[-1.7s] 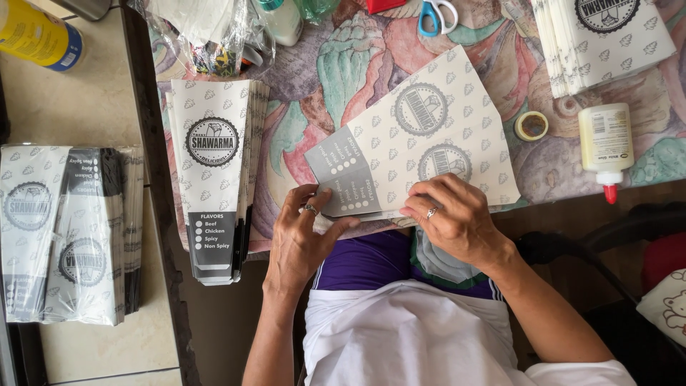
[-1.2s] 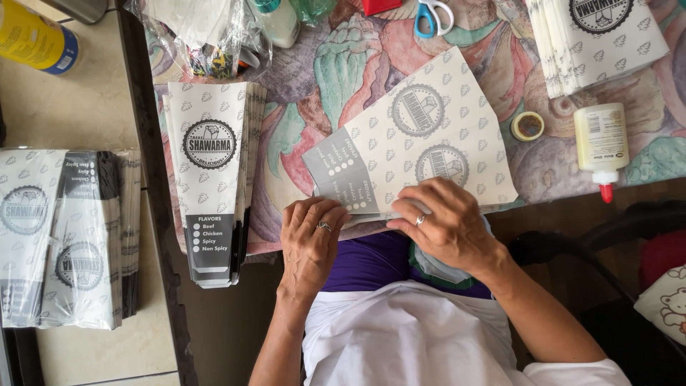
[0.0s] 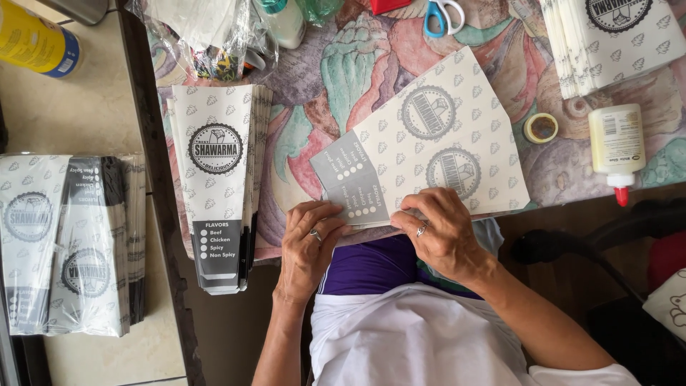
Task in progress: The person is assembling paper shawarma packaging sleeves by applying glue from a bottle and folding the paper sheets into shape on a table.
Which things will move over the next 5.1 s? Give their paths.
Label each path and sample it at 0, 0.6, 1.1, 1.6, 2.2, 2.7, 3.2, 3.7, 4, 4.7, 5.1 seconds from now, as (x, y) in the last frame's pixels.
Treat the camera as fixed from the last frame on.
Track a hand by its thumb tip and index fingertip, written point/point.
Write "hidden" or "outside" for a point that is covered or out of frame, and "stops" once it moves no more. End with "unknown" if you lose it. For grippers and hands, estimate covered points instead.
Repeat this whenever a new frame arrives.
left hand: (349, 224)/(343, 224) (346, 216)/(340, 223) (346, 216)/(341, 224) (343, 215)/(325, 215) (356, 239)/(378, 217) (389, 244)/(396, 217) (403, 262)/(418, 214) (404, 264)/(432, 213) (404, 264)/(432, 210) (398, 258)/(434, 210) (369, 232)/(436, 210)
right hand: (395, 217)/(399, 219) (390, 207)/(396, 212) (392, 208)/(395, 212) (395, 209)/(396, 212) (419, 209)/(429, 210) (419, 208)/(428, 207) (440, 206)/(452, 207) (448, 206)/(459, 205) (445, 208)/(461, 204) (472, 204)/(486, 202) (490, 201)/(501, 200)

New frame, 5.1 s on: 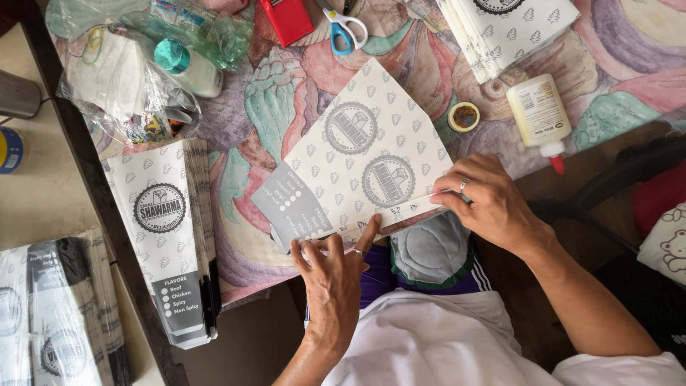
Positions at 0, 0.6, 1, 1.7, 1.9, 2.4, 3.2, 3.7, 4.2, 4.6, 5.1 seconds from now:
small yellowish tape roll: (463, 117) (463, 117) (463, 117) (459, 194) (394, 220) (411, 216) (346, 235) (330, 236) (344, 237) (289, 257) (274, 249)
printed shawarma wrapper sheet: (361, 162) (360, 163) (362, 163) (363, 163) (363, 162) (363, 166) (362, 162) (355, 169) (354, 171) stops
left hand: (327, 251)/(379, 217) (345, 246)/(378, 218) (352, 249)/(380, 218) (332, 258)/(377, 218) (341, 249)/(378, 218) (339, 252)/(379, 221) (345, 248)/(333, 234) (339, 250)/(336, 232) (358, 243)/(345, 233) (292, 261)/(280, 255) (287, 251)/(275, 244)
right hand: (430, 196)/(439, 193) (443, 189)/(446, 177) (451, 139)/(466, 119) (454, 211)/(454, 192) (394, 234)/(386, 220) (407, 230)/(401, 213) (340, 248)/(329, 229) (325, 248)/(305, 219) (369, 234)/(366, 232) stops

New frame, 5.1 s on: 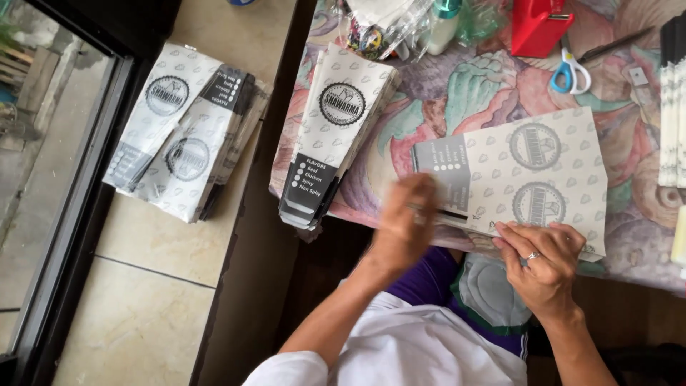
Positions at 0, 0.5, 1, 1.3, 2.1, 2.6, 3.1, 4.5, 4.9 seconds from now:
small yellowish tape roll: (417, 191) (406, 178) (395, 166) stops
printed shawarma wrapper sheet: (521, 177) (519, 177) (525, 174) (530, 175) (635, 117) (534, 167) (520, 181) hidden hidden
left hand: (430, 199)/(434, 185) (393, 182)/(398, 172) (426, 204)/(420, 217) (421, 206)/(420, 215) (475, 237)/(477, 222) (482, 233)/(479, 199) (483, 231)/(472, 198) (454, 183)/(453, 188) (449, 186)/(455, 189)
right hand: (495, 232)/(498, 228) (493, 236)/(496, 227) (502, 231)/(503, 223) (503, 227)/(504, 221) (685, 181)/(682, 188) (505, 199)/(506, 209) (501, 128)/(502, 125) (503, 211)/(498, 210) (563, 233)/(555, 231)

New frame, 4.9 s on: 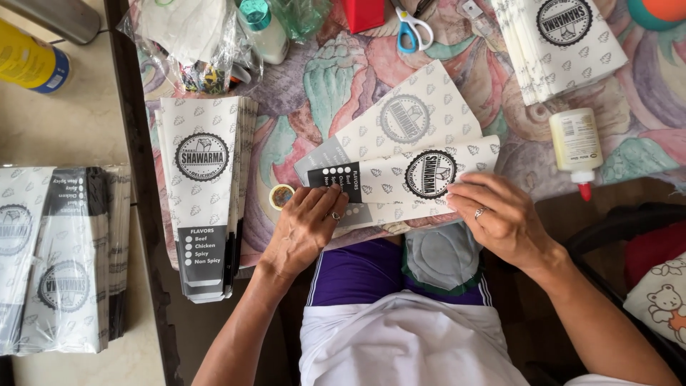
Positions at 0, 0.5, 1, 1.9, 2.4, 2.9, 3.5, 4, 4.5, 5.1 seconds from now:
printed shawarma wrapper sheet: (411, 178) (410, 176) (408, 177) (408, 176) (408, 181) (407, 184) (397, 184) (407, 182) (400, 181) (406, 185)
left hand: (338, 198)/(344, 199) (342, 198)/(346, 201) (341, 197)/(344, 201) (346, 197)/(353, 198) (353, 206)/(366, 191) (400, 243)/(405, 193) (371, 227)/(398, 196) stops
right hand: (456, 197)/(449, 198) (463, 194)/(456, 194) (455, 196)/(452, 193) (470, 192)/(470, 193) (489, 193)/(463, 195) (438, 175)/(418, 175) (376, 180)/(348, 173) (357, 182)/(343, 166) (339, 185)/(326, 173) (311, 185)/(298, 173)

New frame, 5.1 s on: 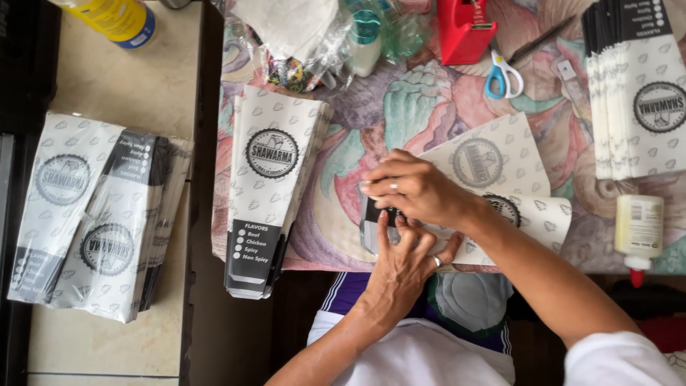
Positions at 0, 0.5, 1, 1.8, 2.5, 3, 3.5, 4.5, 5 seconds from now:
small yellowish tape roll: hidden (548, 195) hidden hidden (573, 210) stops
printed shawarma wrapper sheet: hidden hidden hidden hidden hidden hidden hidden outside (534, 323)
printed shawarma wrapper sheet: (469, 227) (466, 221) (465, 218) (459, 223) (462, 218) (462, 216) (460, 216) (464, 208) (476, 212)
left hand: (416, 260)/(461, 236) (414, 258)/(463, 236) (401, 258)/(460, 235) (432, 267)/(463, 234) (414, 227)/(460, 220) (433, 230)/(428, 224) (435, 221)/(431, 216) (432, 156)/(420, 157) (446, 202)/(449, 198)
right hand: (374, 204)/(366, 190) (547, 209)/(546, 195) (367, 202)/(365, 198) (369, 202)/(358, 196) (576, 225)/(579, 205) (559, 233)/(535, 223) (483, 225)/(464, 221) outside (543, 305)/(534, 311)

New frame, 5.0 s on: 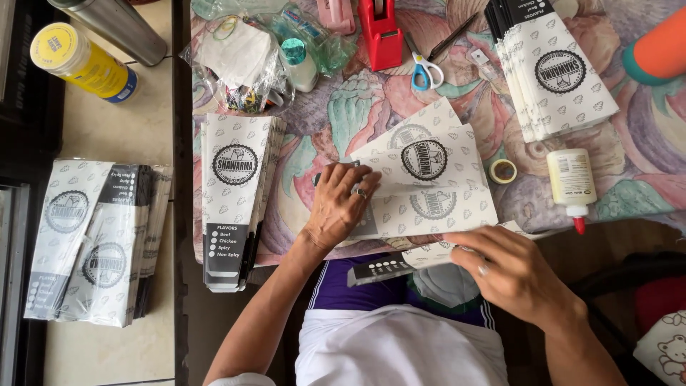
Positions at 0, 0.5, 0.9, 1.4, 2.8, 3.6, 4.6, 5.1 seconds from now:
printed shawarma wrapper sheet: (439, 255) (516, 168) stops
left hand: (378, 179)/(378, 174) (381, 209)/(378, 196) (373, 229)/(371, 193) (329, 212)/(309, 199) (355, 198)/(363, 196) (366, 202)/(375, 195) (400, 172)/(398, 169) (339, 181)/(338, 178)
right hand: (465, 248)/(456, 255) (420, 230)/(426, 229) (464, 227)/(454, 196) (473, 225)/(479, 225) (450, 196)/(446, 195) (447, 198)/(433, 190) (405, 199)/(408, 152) (406, 198)/(407, 147)

